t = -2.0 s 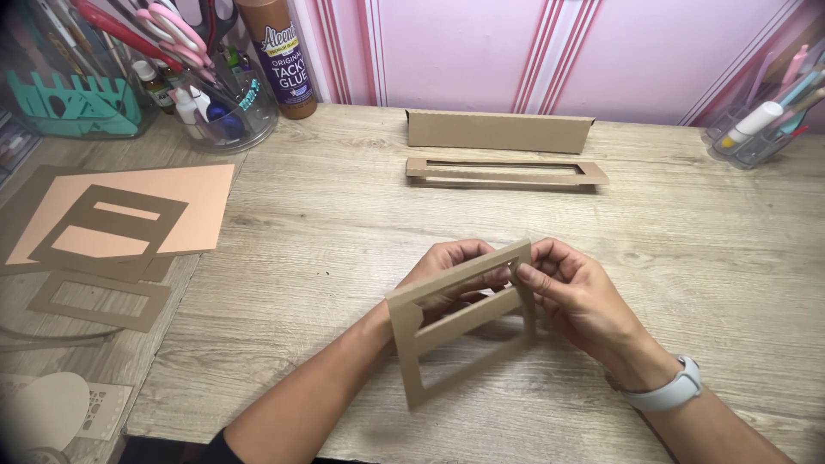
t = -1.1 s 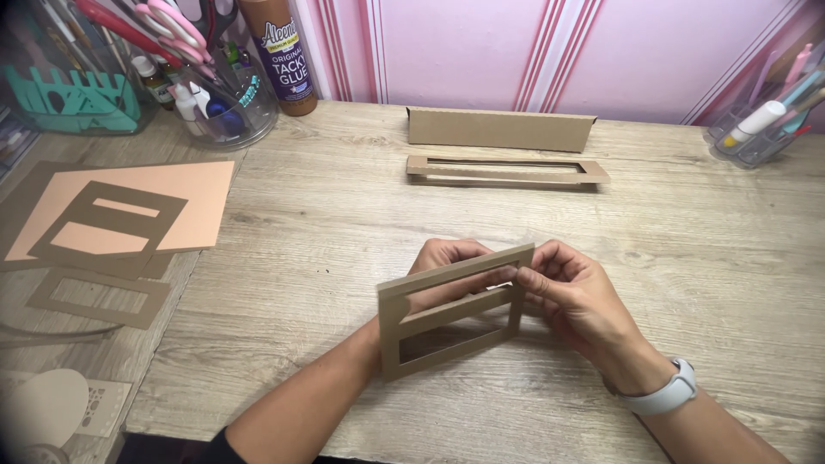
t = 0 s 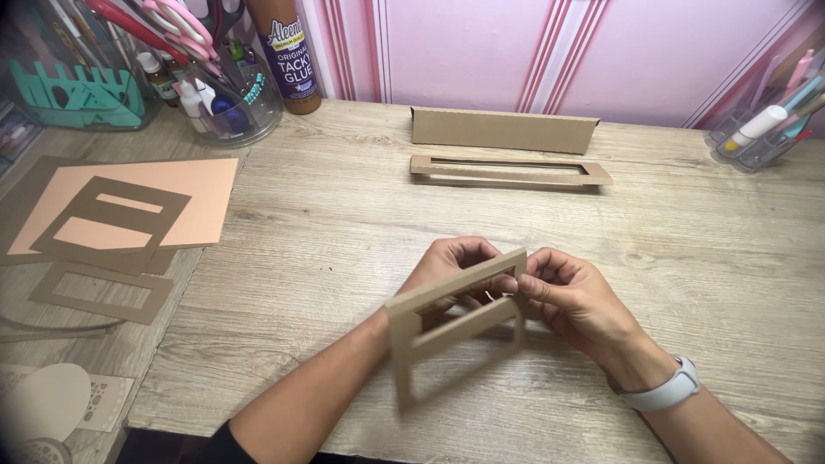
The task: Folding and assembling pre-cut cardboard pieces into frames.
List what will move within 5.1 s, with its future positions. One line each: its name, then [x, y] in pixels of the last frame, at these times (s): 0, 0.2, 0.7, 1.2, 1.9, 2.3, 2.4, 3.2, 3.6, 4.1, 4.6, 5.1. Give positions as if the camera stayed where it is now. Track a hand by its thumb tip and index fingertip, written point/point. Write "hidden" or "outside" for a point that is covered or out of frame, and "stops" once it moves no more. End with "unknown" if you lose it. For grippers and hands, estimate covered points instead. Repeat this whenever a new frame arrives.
brown cardboard frame with two windows: [460, 326] [462, 334] [526, 250] [551, 231] [573, 253] [545, 232] [551, 224] [530, 214] [524, 194] [565, 232] [570, 236] [560, 239]
left hand: [516, 285]/[507, 270] [515, 286]/[501, 274] [473, 230]/[467, 222] [500, 244]/[490, 237] [511, 249]/[499, 241] [503, 234]/[510, 237] [509, 244]/[510, 236] [504, 248]/[503, 244] [526, 262]/[517, 236] [500, 241]/[492, 215] [497, 236]/[487, 225] [493, 238]/[483, 232]
right hand: [510, 275]/[517, 273] [513, 274]/[521, 271] [587, 227]/[615, 211] [514, 272]/[507, 236] [520, 268]/[507, 254] [505, 266]/[514, 243] [507, 266]/[518, 245] [509, 273]/[513, 246] [517, 278]/[513, 248] [544, 244]/[542, 235] [537, 244]/[533, 251] [536, 245]/[531, 251]

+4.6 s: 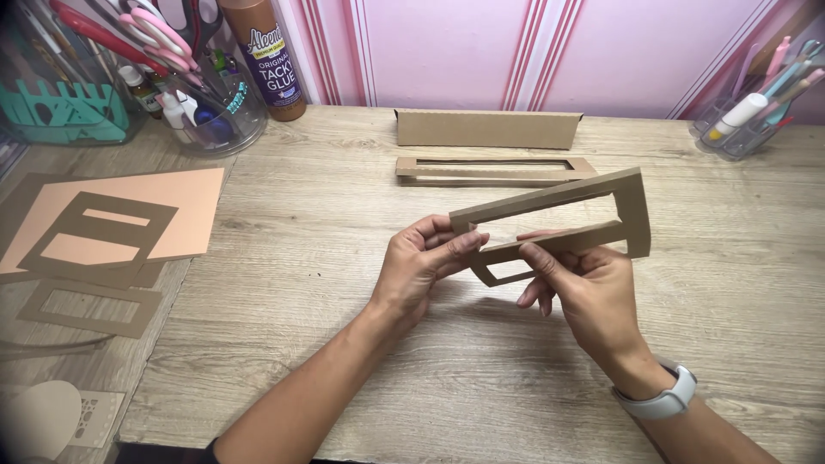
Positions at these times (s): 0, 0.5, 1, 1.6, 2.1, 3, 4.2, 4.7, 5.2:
brown cardboard frame with two windows: [554, 232] [545, 236] [543, 234] [511, 193] [512, 206] [519, 241] [493, 209] [470, 241] [458, 243]
left hand: [482, 235]/[473, 224] [479, 237]/[470, 231] [479, 233]/[473, 220] [441, 208]/[435, 202] [483, 263]/[474, 228] [478, 243]/[471, 228] [431, 201]/[419, 199] [494, 251]/[499, 239] [494, 254]/[500, 237]
right hand: [521, 242]/[519, 249] [521, 242]/[517, 248] [539, 236]/[528, 245] [580, 221]/[592, 229] [543, 242]/[535, 228] [530, 262]/[521, 242] [538, 258]/[522, 219] [518, 257]/[504, 243] [515, 262]/[510, 248]

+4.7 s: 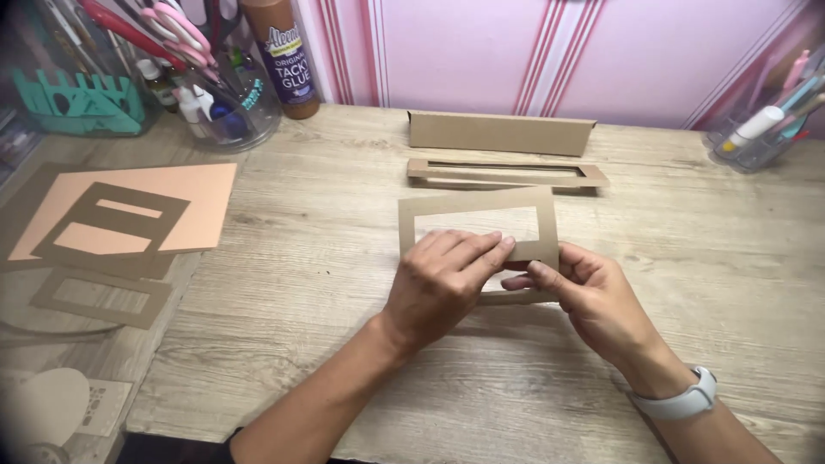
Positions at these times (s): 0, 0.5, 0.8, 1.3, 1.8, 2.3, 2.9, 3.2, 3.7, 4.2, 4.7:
brown cardboard frame with two windows: [480, 245] [468, 247] [468, 248] [469, 254] [478, 268] [500, 257] [512, 258] [513, 260] [513, 259] [513, 247] [511, 267]
left hand: [503, 256]/[510, 245] [504, 259]/[510, 242] [503, 257]/[508, 242] [499, 258]/[506, 249] [500, 267]/[503, 252] [495, 265]/[495, 244] [498, 265]/[497, 253] [505, 271]/[502, 248] [501, 263]/[500, 257] [482, 242]/[482, 233] [490, 273]/[493, 256]
right hand: [527, 263]/[513, 248] [524, 267]/[520, 253] [527, 264]/[528, 255] [524, 265]/[526, 258] [537, 259]/[532, 252] [549, 258]/[553, 238] [539, 263]/[537, 247] [545, 251]/[541, 256] [537, 264]/[535, 253] [562, 258]/[559, 250] [553, 266]/[535, 249]

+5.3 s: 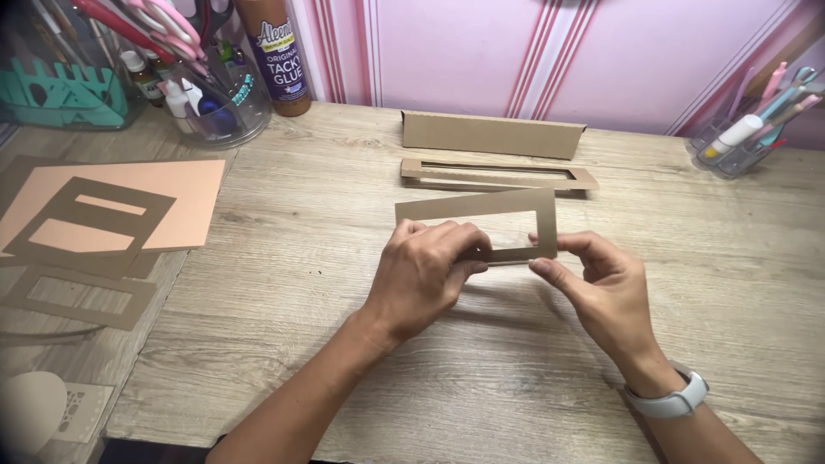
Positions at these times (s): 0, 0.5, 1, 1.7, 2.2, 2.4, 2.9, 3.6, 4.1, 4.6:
brown cardboard frame with two windows: [477, 235] [461, 244] [457, 254] [449, 261] [492, 261] [495, 257] [504, 253] [498, 264] [503, 262] [510, 254]
left hand: [486, 265]/[490, 247] [508, 263]/[513, 251] [510, 269]/[524, 250] [499, 270]/[499, 269] [492, 266]/[491, 254] [494, 270]/[491, 251] [504, 270]/[501, 263] [506, 271]/[501, 245] [491, 250]/[483, 249] [480, 238]/[485, 218]
right hand: [532, 264]/[542, 244] [510, 273]/[510, 272] [517, 272]/[512, 269] [508, 271]/[512, 257] [520, 260]/[519, 249] [522, 264]/[520, 255] [515, 267]/[511, 261] [523, 263]/[516, 260] [521, 275]/[527, 240] [554, 257]/[543, 237]

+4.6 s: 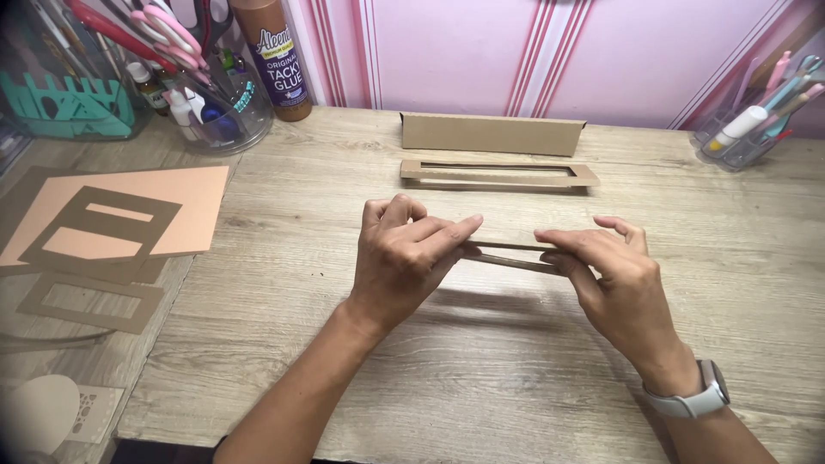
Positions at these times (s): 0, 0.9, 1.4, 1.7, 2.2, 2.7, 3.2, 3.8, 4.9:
brown cardboard frame with two windows: [508, 253] [512, 232] [493, 266] [481, 263] [463, 274] [447, 272] [489, 275] [496, 266] [509, 247]
left hand: [477, 238]/[482, 218] [487, 247]/[492, 249] [502, 260]/[500, 233] [493, 254]/[496, 236] [501, 263]/[508, 250] [502, 269]/[500, 255] [491, 269]/[488, 246] [493, 267]/[488, 249] [472, 245]/[471, 237]
right hand: [553, 255]/[540, 235] [585, 226]/[564, 202] [548, 254]/[527, 224] [530, 269]/[529, 239] [518, 273]/[508, 267] [512, 273]/[513, 258] [525, 270]/[523, 247] [538, 257]/[534, 251] [543, 271]/[534, 251]

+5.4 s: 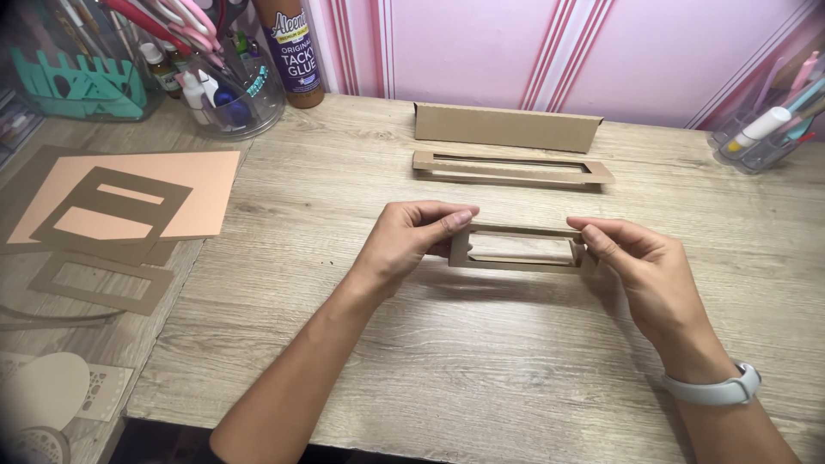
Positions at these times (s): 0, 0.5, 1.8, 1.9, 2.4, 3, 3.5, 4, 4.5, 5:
brown cardboard frame with two windows: [522, 247] [517, 221] [531, 210] [532, 213] [523, 206] [525, 228] [524, 234] [539, 259] [525, 280] [528, 278]
left hand: [467, 220]/[475, 209] [444, 193]/[450, 184] [466, 220]/[472, 199] [465, 216]/[475, 206] [470, 213]/[481, 220] [489, 236]/[499, 221] [488, 238]/[492, 215] [508, 259]/[521, 235] [513, 268]/[513, 248] [517, 272]/[510, 256]
right hand: [585, 235]/[573, 222] [567, 257]/[560, 228] [594, 237]/[609, 220] [600, 235]/[614, 223] [582, 244]/[587, 228] [559, 243]/[571, 211] [554, 260]/[572, 214] [559, 260]/[562, 226] [536, 271]/[540, 238] [541, 267]/[537, 244]

